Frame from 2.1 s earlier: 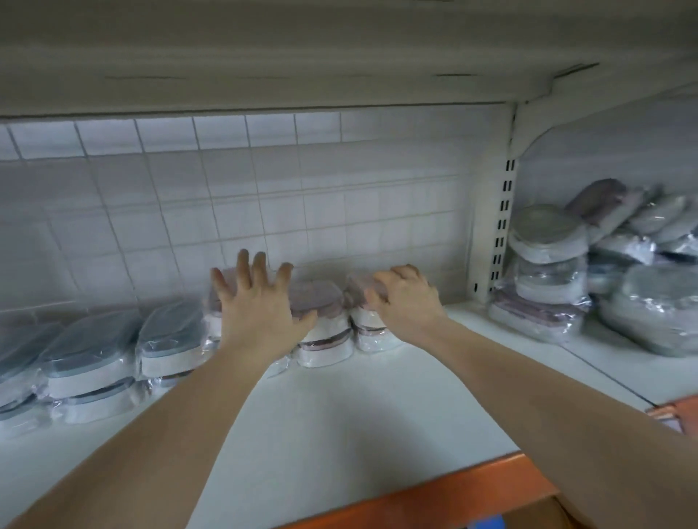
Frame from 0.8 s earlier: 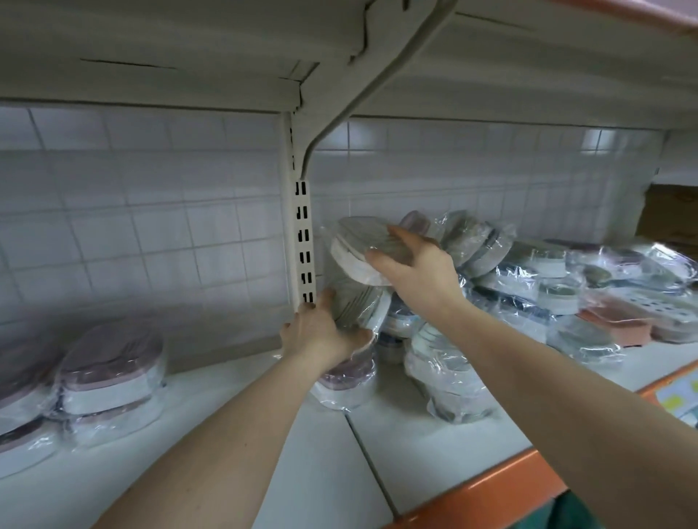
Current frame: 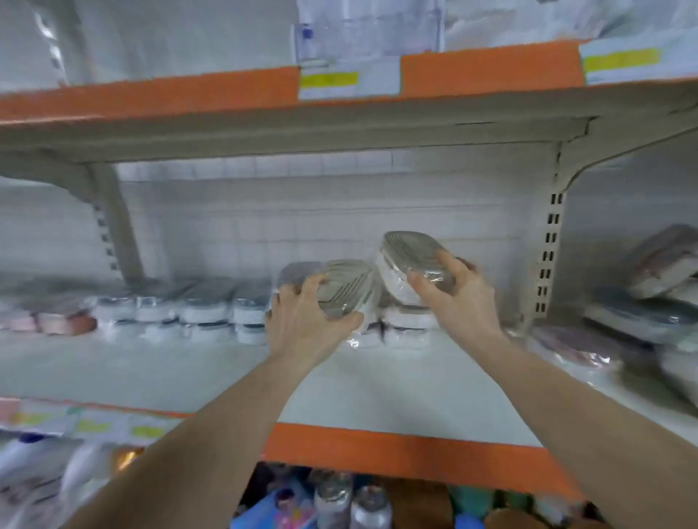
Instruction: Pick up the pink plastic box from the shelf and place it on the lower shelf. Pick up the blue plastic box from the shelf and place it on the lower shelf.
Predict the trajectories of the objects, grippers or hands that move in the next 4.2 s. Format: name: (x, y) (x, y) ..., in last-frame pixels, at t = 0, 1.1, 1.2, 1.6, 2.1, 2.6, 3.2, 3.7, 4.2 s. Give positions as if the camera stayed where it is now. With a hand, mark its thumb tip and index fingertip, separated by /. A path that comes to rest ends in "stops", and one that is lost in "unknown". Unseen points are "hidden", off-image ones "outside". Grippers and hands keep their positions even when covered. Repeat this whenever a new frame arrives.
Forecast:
wrapped gray-green soap box: (414, 266) outside outside outside outside outside outside hidden hidden
wrapped gray-green soap box: (348, 292) outside outside outside outside outside outside hidden hidden
left hand: (359, 310)/(328, 271) outside outside outside outside outside outside outside (50, 403)/(127, 337)
right hand: (411, 270)/(434, 243) outside outside outside outside outside outside outside (56, 460)/(151, 425)

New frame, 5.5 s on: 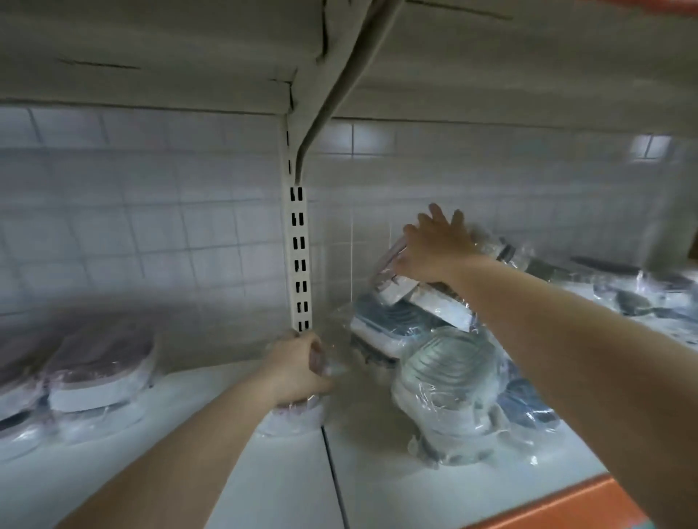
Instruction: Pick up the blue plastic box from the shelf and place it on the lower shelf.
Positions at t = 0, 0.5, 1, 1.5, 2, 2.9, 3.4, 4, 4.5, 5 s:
wrapped mauve-pink soap box: (294, 393) (275, 378) (187, 445) (178, 451) (64, 360) outside outside stops
wrapped mauve-pink soap box: (399, 273) (389, 272) (297, 407) (302, 403) (238, 307) (91, 331) (96, 334) stops
wrapped gray-green soap box: (449, 382) (449, 382) (449, 382) (449, 382) (449, 382) (449, 382) (449, 382) (449, 382) (440, 373) (345, 287)
left hand: (339, 383)/(325, 360) (303, 376)/(291, 335) (219, 459)/(221, 397) (210, 486)/(213, 390) (111, 401)/(103, 313) outside (5, 371)/(8, 296) (430, 439)/(409, 344) (448, 409)/(441, 352) (362, 320)/(334, 263)
right hand: (392, 263)/(404, 227) (388, 282)/(397, 246) (281, 406)/(297, 394) (274, 448)/(319, 375) (187, 339)/(249, 288) (32, 340)/(85, 318) (18, 342)/(84, 292) (461, 382)/(459, 365) (487, 266)/(472, 214) (459, 254)/(476, 228)

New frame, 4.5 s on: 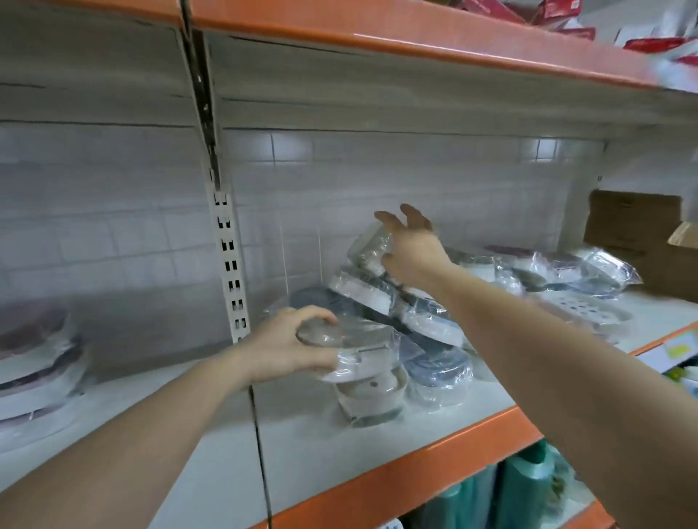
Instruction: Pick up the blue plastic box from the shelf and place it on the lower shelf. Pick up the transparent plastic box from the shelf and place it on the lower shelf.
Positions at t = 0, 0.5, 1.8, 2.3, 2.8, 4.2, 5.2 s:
wrapped gray-green soap box: (351, 347) (266, 279) hidden hidden hidden hidden hidden
wrapped gray-green soap box: (374, 249) (386, 236) outside hidden hidden outside hidden
left hand: (343, 368)/(346, 326) (275, 304)/(250, 256) unknown
right hand: (392, 252)/(378, 209) (369, 244)/(385, 221) unknown

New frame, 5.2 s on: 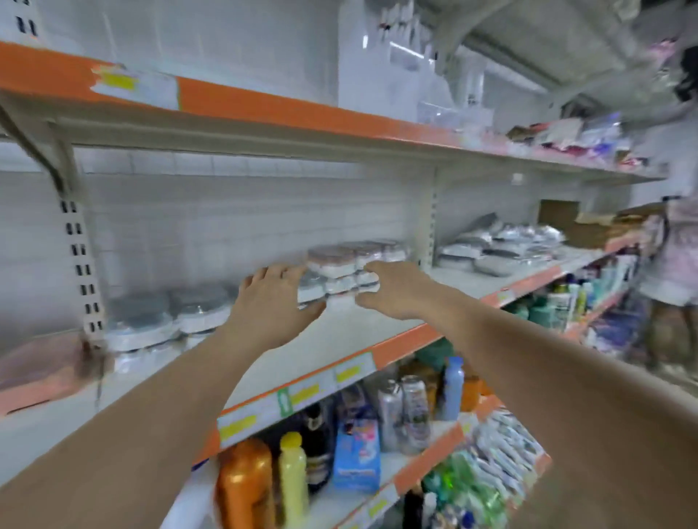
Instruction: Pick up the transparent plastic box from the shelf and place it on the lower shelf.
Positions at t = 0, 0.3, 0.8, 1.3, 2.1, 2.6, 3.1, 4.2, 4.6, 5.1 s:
wrapped blue soap box: hidden (463, 250) (463, 250) (463, 250) (463, 246) (464, 239) (465, 235) (288, 314) (94, 345) outside
wrapped gray-green soap box: hidden hidden (479, 237) (479, 237) (477, 242) (478, 239) (477, 236) (317, 282) (156, 290) outside
left hand: (325, 296)/(308, 257) (478, 281)/(459, 251) (498, 247)/(484, 232) (495, 249)/(476, 239) (482, 251)/(462, 245) (476, 241)/(458, 232) (473, 236)/(456, 226) (317, 324)/(268, 301) (138, 358)/(68, 329) outside
right hand: (351, 294)/(361, 260) (504, 287)/(507, 262) (528, 255)/(530, 240) (502, 238)/(497, 226) (482, 243)/(482, 238) (483, 234)/(482, 230) (483, 227)/(478, 225) (327, 276)/(317, 256) (161, 284)/(158, 261) outside

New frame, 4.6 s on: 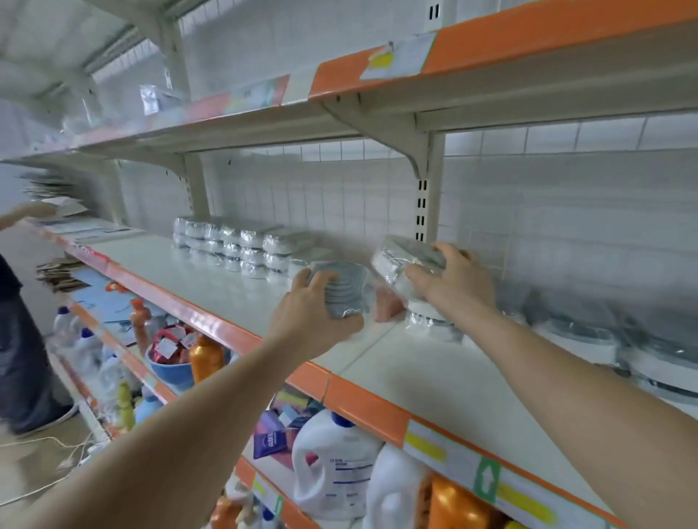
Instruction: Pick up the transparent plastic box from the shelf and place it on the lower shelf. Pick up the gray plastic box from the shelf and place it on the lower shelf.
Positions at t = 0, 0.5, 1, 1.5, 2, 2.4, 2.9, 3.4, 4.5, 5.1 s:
wrapped blue soap box: (341, 290) (263, 258) (249, 243) (274, 231) (393, 263) (446, 272) (440, 272) (430, 270) stops
wrapped gray-green soap box: (407, 267) (310, 250) (301, 248) (312, 248) stops
left hand: (359, 315)/(338, 272) (261, 271)/(255, 244) (238, 251)/(237, 229) (262, 241)/(261, 215) (363, 240)/(367, 226) (392, 249)/(397, 237) (393, 257)/(399, 241) (593, 350)/(606, 310) unknown
right hand: (406, 263)/(426, 242) (299, 247)/(325, 234) (281, 241)/(312, 240) (297, 221)/(316, 223) (376, 245)/(410, 238) (450, 255)/(464, 256) (445, 253)/(462, 259) (654, 385)/outside unknown

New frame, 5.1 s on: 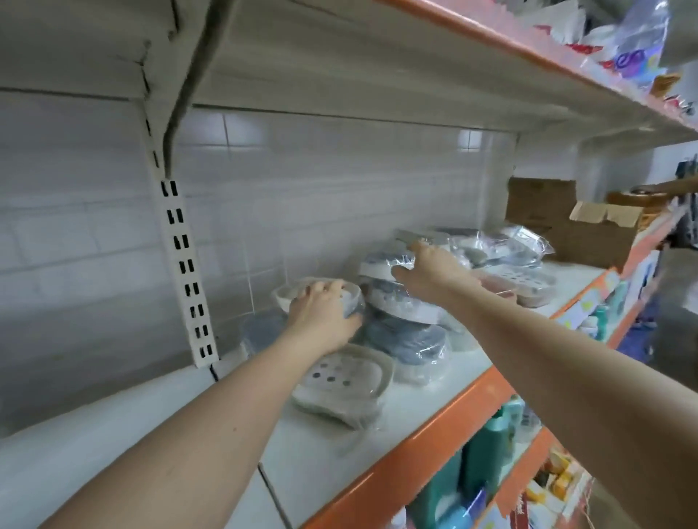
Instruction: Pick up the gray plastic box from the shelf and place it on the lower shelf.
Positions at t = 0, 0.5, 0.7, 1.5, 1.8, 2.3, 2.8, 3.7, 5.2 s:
wrapped blue soap box: (316, 297) (303, 278) (292, 321) (227, 312) outside hidden hidden hidden hidden
wrapped blue soap box: (388, 265) (390, 265) (387, 264) (346, 274) outside hidden hidden hidden hidden
left hand: (361, 311)/(340, 279) (318, 243)/(287, 215) (277, 281)/(263, 288) (252, 329)/(206, 290) unknown
right hand: (398, 267)/(410, 249) (372, 258)/(391, 262) (373, 259)/(389, 251) (338, 286)/(338, 242) outside unknown

